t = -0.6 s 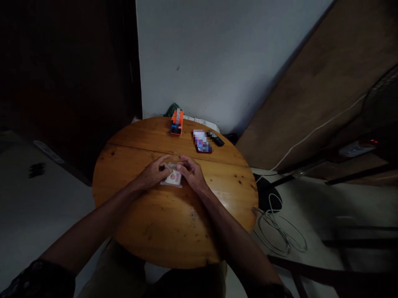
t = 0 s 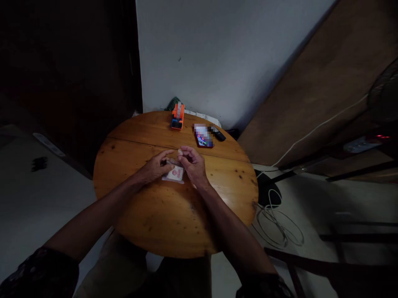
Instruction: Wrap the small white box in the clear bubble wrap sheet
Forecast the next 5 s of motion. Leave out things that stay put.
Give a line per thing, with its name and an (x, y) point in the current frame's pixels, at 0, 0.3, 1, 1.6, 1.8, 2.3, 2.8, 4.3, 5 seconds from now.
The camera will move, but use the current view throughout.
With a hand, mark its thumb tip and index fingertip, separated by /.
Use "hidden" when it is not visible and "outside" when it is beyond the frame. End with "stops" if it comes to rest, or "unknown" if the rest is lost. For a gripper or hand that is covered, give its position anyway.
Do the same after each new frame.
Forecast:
small white box with red logo: (175, 173) (173, 170) stops
left hand: (175, 167)/(175, 152) (173, 164)/(174, 154) (171, 161)/(171, 159) (172, 165)/(172, 153) (171, 166)/(172, 153) (170, 164)/(171, 153) (161, 157)/(163, 151) (170, 164)/(166, 147) (171, 164)/(169, 151)
right hand: (178, 156)/(179, 148) (175, 160)/(174, 151) (173, 168)/(169, 169) (176, 174)/(170, 175) (182, 167)/(176, 163) (184, 162)/(179, 163) (183, 162)/(179, 162) (175, 152)/(176, 149) (173, 158)/(169, 151)

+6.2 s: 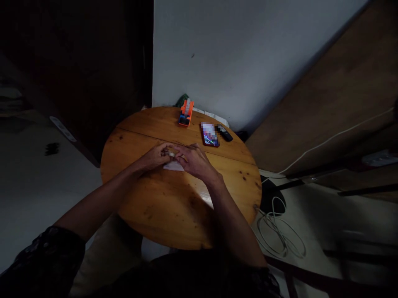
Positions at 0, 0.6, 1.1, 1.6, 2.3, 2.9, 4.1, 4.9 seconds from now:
small white box with red logo: (174, 159) (175, 160) (176, 159) (177, 160) (174, 159) (175, 165) (173, 178) (173, 169)
left hand: (175, 159)/(177, 149) (175, 159)/(175, 147) (176, 159)/(175, 146) (167, 156)/(171, 143) (168, 159)/(171, 145) (173, 156)/(173, 145) (175, 156)/(170, 155) (175, 160)/(171, 157)
right hand: (179, 157)/(167, 151) (183, 159)/(173, 154) (182, 156)/(169, 146) (188, 151)/(179, 144) (176, 164)/(174, 159) (184, 146)/(181, 148) (174, 155)/(179, 158) (194, 149)/(193, 152)

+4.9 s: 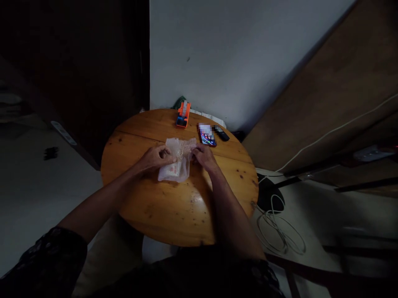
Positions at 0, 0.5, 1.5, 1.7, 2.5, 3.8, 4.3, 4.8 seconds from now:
small white box with red logo: (172, 169) (176, 167) (176, 167) (176, 167) (173, 167) (220, 168) stops
clear bubble wrap sheet: (176, 161) (176, 159) (177, 163) (176, 163) hidden (175, 168) (172, 170) (173, 171)
left hand: (173, 160)/(169, 157) (155, 150)/(157, 144) (166, 152)/(166, 150) (165, 153)/(167, 152) unknown
right hand: (191, 149)/(190, 152) (201, 152)/(200, 150) (188, 154)/(189, 157) (190, 147)/(191, 150) (175, 176)/(170, 164) (181, 168)/(183, 158) (185, 166)/(182, 160) (220, 174)/(223, 163)

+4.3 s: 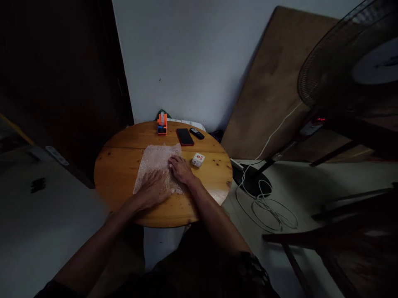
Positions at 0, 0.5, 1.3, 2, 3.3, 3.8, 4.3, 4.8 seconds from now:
small white box with red logo: (198, 160) (197, 160) (163, 167) (164, 166) (166, 164) (166, 165) (166, 165) (162, 165)
clear bubble wrap sheet: (159, 169) (160, 169) (161, 169) (160, 169) (164, 160) stops
left hand: (172, 190)/(169, 171) (175, 196)/(173, 179) (159, 181)/(160, 172) (157, 183)/(156, 171) (159, 163)/(155, 165) (160, 162)/(156, 165) (160, 164)/(158, 161) (158, 164)/(157, 160)
right hand: (170, 164)/(167, 161) (200, 165)/(202, 156) (167, 174)/(165, 162) (168, 173)/(166, 160) (172, 163)/(171, 163) (174, 163)/(174, 165) (175, 165)/(177, 164) (161, 173)/(158, 167)

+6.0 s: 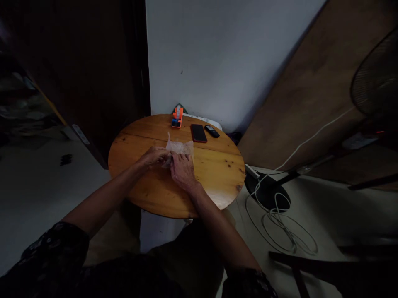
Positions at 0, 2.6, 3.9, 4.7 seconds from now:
clear bubble wrap sheet: (179, 151) (177, 151) (176, 152) (174, 160)
left hand: (169, 155)/(168, 156) (177, 162)/(179, 148) (173, 161)/(178, 157) (170, 161)/(169, 149)

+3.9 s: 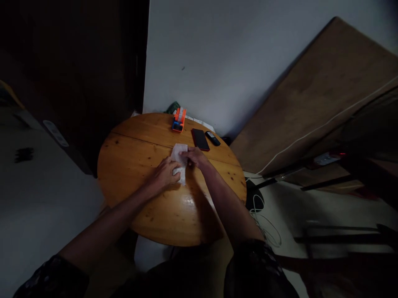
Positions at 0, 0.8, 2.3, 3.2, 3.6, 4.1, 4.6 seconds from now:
clear bubble wrap sheet: (180, 162) (179, 173) (180, 172) (179, 172) (177, 171) (176, 167) (178, 170)
left hand: (178, 173)/(182, 168) (174, 173)/(173, 159) (180, 172)/(177, 155) (180, 169)/(177, 154) (177, 164)/(176, 154) stops
right hand: (177, 152)/(182, 153) (181, 176)/(181, 174) (183, 168)/(183, 160) (186, 167)/(185, 157) (183, 170)/(178, 163) (178, 175)/(170, 164) (195, 166)/(190, 158)

